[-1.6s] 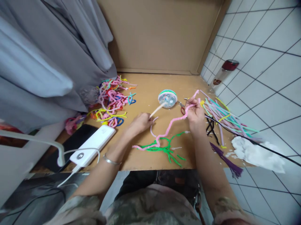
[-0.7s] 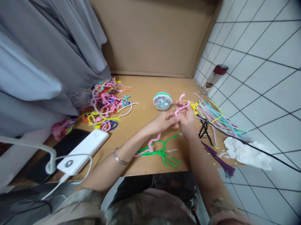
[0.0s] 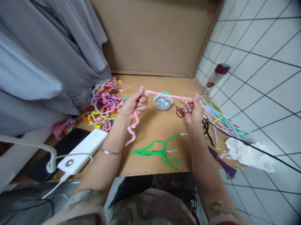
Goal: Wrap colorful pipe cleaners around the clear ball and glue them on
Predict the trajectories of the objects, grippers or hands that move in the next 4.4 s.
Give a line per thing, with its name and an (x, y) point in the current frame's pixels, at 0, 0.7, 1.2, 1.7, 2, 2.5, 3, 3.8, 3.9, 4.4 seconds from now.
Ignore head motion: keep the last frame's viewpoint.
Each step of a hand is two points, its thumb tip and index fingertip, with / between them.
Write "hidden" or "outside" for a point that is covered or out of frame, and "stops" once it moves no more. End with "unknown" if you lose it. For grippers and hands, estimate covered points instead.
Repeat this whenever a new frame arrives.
long fuzzy pink pipe cleaner: (136, 119) (137, 118) (138, 121) (133, 114) (139, 112) (143, 107) (142, 110) (149, 109) (149, 111) (149, 109)
wavy fuzzy pink pipe cleaner: (172, 96) (165, 96) (169, 98) (148, 97) (134, 75) (130, 80) (129, 85) (133, 89) (131, 94) (124, 102)
left hand: (144, 84)/(147, 95) (133, 88)/(134, 96) (139, 90)/(138, 98) (117, 93)/(119, 98) (120, 96)/(121, 100) (127, 86)/(123, 89) (124, 92)/(123, 93) (146, 102)/(146, 112) (150, 104)/(149, 114) (144, 96)/(145, 106)
right hand: (196, 91)/(191, 103) (190, 92)/(188, 102) (196, 91)/(193, 103) (160, 113)/(156, 107) (149, 118)/(146, 117) (150, 117)/(150, 123) (151, 120)/(147, 123) (151, 113)/(150, 116) (150, 114)/(150, 118) (160, 105)/(154, 118)

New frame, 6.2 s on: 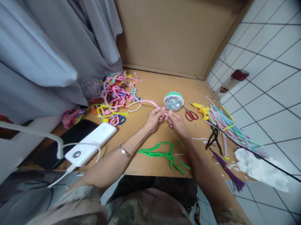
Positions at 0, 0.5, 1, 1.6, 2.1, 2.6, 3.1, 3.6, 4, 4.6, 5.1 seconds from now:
wavy fuzzy pink pipe cleaner: (135, 96) (134, 95) (137, 94) (134, 93) (140, 87) (138, 87) (140, 88) (137, 88) (138, 88) stops
left hand: (167, 107)/(165, 114) (161, 102)/(161, 111) (165, 105)/(164, 114) (163, 105)/(163, 114) (162, 103)/(161, 112) (162, 102)/(162, 111) (163, 103)/(166, 109) (157, 101)/(159, 107) (162, 106)/(159, 112) (157, 102)/(155, 107) (155, 104)/(153, 107)
right hand: (170, 109)/(167, 119) (164, 115)/(164, 123) (164, 114)/(162, 121) (162, 116)/(160, 122) (162, 121)/(163, 128) (163, 123)/(167, 130) (175, 114)/(174, 122) (161, 111)/(159, 117) (161, 117)/(160, 116) (159, 115)/(159, 119) (157, 118)/(154, 123)

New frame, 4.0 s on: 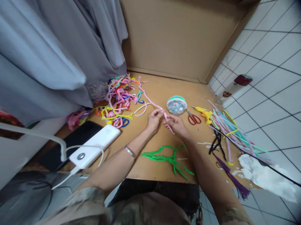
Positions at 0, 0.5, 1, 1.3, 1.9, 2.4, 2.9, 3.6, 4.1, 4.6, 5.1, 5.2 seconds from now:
long fuzzy pink pipe cleaner: (165, 114) (160, 113) (157, 115) (161, 113) (165, 113) (166, 113) (163, 113) (161, 111) (157, 114) (162, 113) stops
left hand: (166, 110)/(162, 115) (161, 106)/(159, 110) (158, 107)/(156, 110) (157, 107)/(162, 110) (170, 117)/(167, 120) (167, 119)/(166, 120) (167, 112)/(165, 115) (162, 108)/(160, 110) (156, 108)/(155, 108) (160, 105)/(161, 112) (168, 113)/(164, 118) (167, 113)/(164, 118)
right hand: (164, 120)/(163, 119) (162, 118)/(162, 122) (161, 121)/(157, 126) (166, 119)/(164, 120) (169, 119)/(167, 120) (168, 120)/(167, 120) (166, 116)/(165, 121) (163, 118)/(165, 124) (161, 120)/(161, 126) (165, 119)/(163, 121) (165, 118)/(164, 123) (164, 118)/(165, 123)

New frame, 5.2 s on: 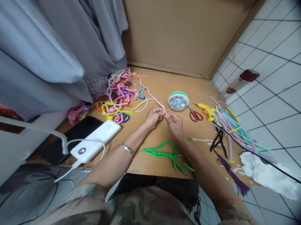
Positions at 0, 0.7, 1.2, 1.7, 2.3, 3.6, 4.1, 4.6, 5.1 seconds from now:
long fuzzy pink pipe cleaner: (165, 111) (163, 110) (156, 113) (163, 117) (165, 123) (171, 136) (175, 141) (171, 161) (177, 135)
wavy fuzzy pink pipe cleaner: (146, 88) (144, 87) (140, 85) (149, 90) (151, 92) (153, 92) (150, 87) (132, 90) (143, 82)
bunch of green pipe cleaners: (168, 154) (168, 154) (168, 154) (168, 154) (168, 154) (168, 154) (166, 158) (162, 163) (163, 159)
green pipe cleaner: hidden hidden hidden hidden hidden hidden hidden (169, 187) (155, 181)
left hand: (169, 109)/(165, 114) (166, 106)/(164, 109) (155, 101)/(154, 101) (159, 102)/(158, 102) (157, 101)/(157, 101) (162, 99)/(161, 101) (149, 85)/(153, 83) (134, 76)/(136, 82) (147, 83)/(142, 83)
right hand: (166, 114)/(166, 119) (164, 115)/(164, 119) (160, 122)/(160, 129) (171, 131)/(170, 138) (174, 140)/(172, 146) (158, 107)/(159, 110) (162, 114)/(163, 116) (161, 124)/(163, 131) (166, 105)/(166, 106)

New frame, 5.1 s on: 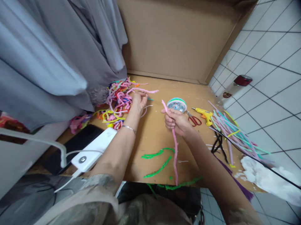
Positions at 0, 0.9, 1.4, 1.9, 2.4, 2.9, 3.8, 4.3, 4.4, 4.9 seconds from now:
long fuzzy pink pipe cleaner: (175, 141) (174, 146) (177, 141) (187, 127) (188, 122) (190, 118) (193, 118) (203, 111) (204, 118) (175, 117)
wavy fuzzy pink pipe cleaner: (141, 90) (151, 104) stops
bunch of green pipe cleaners: (159, 164) (159, 164) (159, 164) (159, 164) (163, 158) (163, 139) (162, 136) (164, 137) stops
green pipe cleaner: (152, 190) (152, 190) (150, 187) (155, 178) (162, 166) hidden hidden hidden hidden hidden
left hand: (145, 91)/(141, 91) (165, 138)/(168, 140) (145, 177)/(154, 168) unknown
right hand: (163, 112)/(164, 113) (165, 112)/(164, 116) (166, 112)/(166, 115) (186, 100)/(181, 101) (196, 99)/(193, 95) (200, 99)/(197, 96) (200, 95)/(197, 92) (211, 83)/(204, 84) (203, 87)/(198, 93) (168, 113)/(170, 117)

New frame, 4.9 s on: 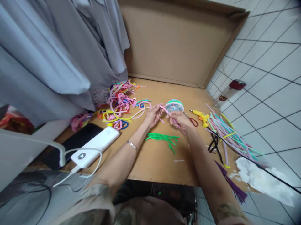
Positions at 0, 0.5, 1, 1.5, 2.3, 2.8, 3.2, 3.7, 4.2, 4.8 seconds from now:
long fuzzy pink pipe cleaner: (172, 118) (160, 116) (163, 115) (163, 114) (165, 114) (165, 114) (165, 114) (164, 115) (162, 114) (161, 114)
left hand: (161, 105)/(162, 106) (155, 104)/(155, 109) (159, 104)/(160, 106) (161, 105)/(162, 110) (164, 108)/(165, 108) (165, 108)/(165, 109) (165, 108)/(166, 110) (165, 108)/(164, 109) (160, 108)/(160, 109) (158, 106)/(155, 108)
right hand: (166, 114)/(167, 118) (159, 116)/(161, 121) (163, 116)/(163, 121) (161, 114)/(162, 119) (165, 114)/(163, 117) (164, 116)/(163, 117) (164, 116)/(163, 119) stops

